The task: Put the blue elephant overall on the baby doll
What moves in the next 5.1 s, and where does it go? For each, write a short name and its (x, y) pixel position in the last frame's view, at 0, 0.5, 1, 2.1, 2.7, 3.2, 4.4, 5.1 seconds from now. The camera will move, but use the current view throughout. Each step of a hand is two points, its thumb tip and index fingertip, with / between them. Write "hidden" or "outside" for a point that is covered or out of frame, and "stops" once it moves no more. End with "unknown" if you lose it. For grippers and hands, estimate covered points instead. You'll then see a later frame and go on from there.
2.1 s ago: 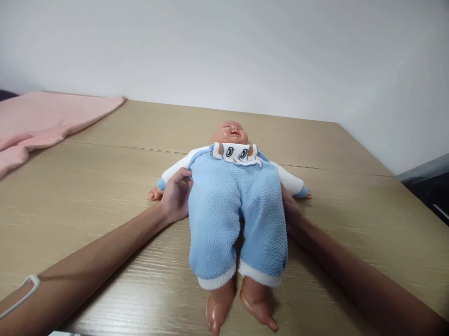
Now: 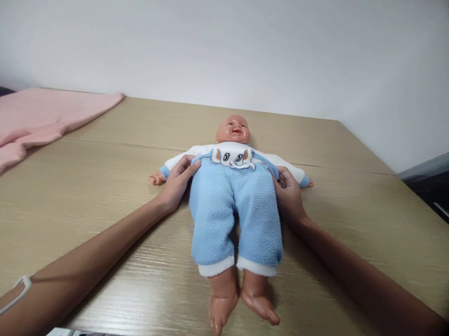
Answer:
blue elephant overall: (235, 201) (236, 201) (234, 203) (227, 201) (226, 204) (229, 205) (231, 204) (235, 206)
left hand: (200, 160)/(199, 167) (199, 159)/(197, 169) (197, 158)/(195, 161) (184, 167)/(184, 163) (175, 150)/(176, 156) (185, 146)/(183, 152) unknown
right hand: (266, 169)/(266, 172) (270, 169)/(272, 174) (222, 137)/(217, 136) (212, 147)/(190, 145) (203, 145)/(194, 143) (208, 151)/(221, 147) (228, 151)/(239, 143) (231, 151)/(242, 145)

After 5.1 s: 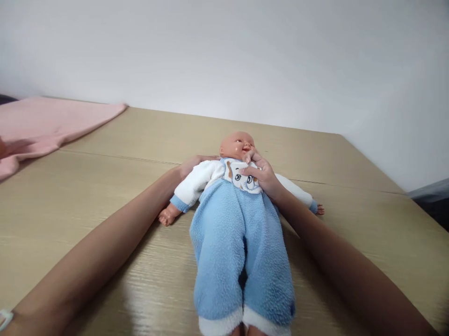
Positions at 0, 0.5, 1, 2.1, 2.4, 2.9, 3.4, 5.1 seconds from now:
baby doll in white top: (240, 196) (240, 196) (241, 197) (236, 203) (238, 205) (239, 208) (237, 202) (235, 204)
right hand: (238, 171)/(249, 163) (235, 170)/(245, 164) (249, 170)/(251, 169) (307, 208)/(313, 192) (308, 192)/(317, 175) (281, 193)/(290, 188) (282, 200)/(275, 196) unknown

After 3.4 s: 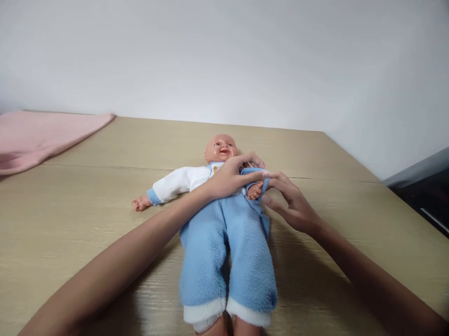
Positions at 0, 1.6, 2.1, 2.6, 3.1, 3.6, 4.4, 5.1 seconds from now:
left hand: (270, 175)/(264, 172) (244, 164)/(248, 162) (245, 166)/(246, 167) (239, 166)/(239, 166) (201, 185)/(203, 181) (187, 191)/(185, 198) (187, 190)/(184, 199) (195, 190)/(191, 202)

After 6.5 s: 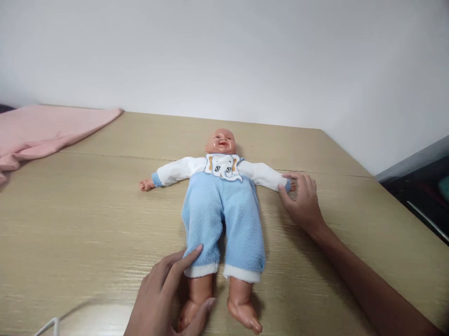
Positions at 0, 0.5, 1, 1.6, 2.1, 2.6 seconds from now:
blue elephant overall: (222, 210) (222, 208) (223, 213) (219, 214) (214, 216) hidden
left hand: (205, 292)/(201, 248) (190, 285)/(187, 250) (232, 180)/(229, 172) (252, 164)/(250, 159) (234, 144)/(223, 144) unknown
right hand: (281, 185)/(283, 177) (274, 190)/(277, 174) (276, 187)/(286, 174) (280, 185)/(283, 175) (256, 197)/(257, 190) (256, 197)/(255, 192)

